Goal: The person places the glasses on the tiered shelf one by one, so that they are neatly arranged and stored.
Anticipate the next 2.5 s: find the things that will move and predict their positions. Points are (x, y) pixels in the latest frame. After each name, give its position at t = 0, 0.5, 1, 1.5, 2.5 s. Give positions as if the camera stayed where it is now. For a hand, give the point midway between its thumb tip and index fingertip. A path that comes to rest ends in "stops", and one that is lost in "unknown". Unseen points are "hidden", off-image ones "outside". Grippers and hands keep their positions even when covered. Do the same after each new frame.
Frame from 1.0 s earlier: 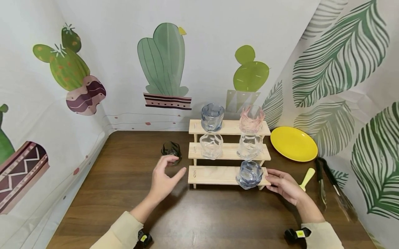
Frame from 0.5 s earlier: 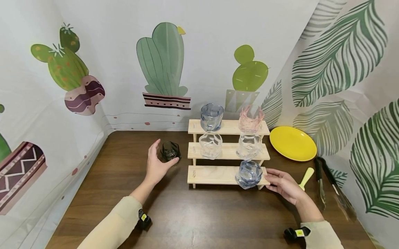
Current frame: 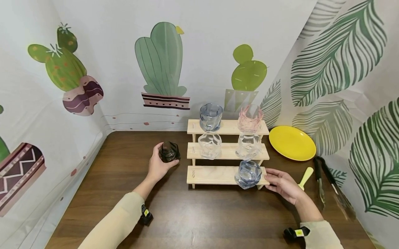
dark smoky-gray faceted glass: (169, 152) (168, 153) (168, 155) (177, 165) (207, 172)
left hand: (171, 152) (171, 153) (170, 156) (181, 165) (210, 174)

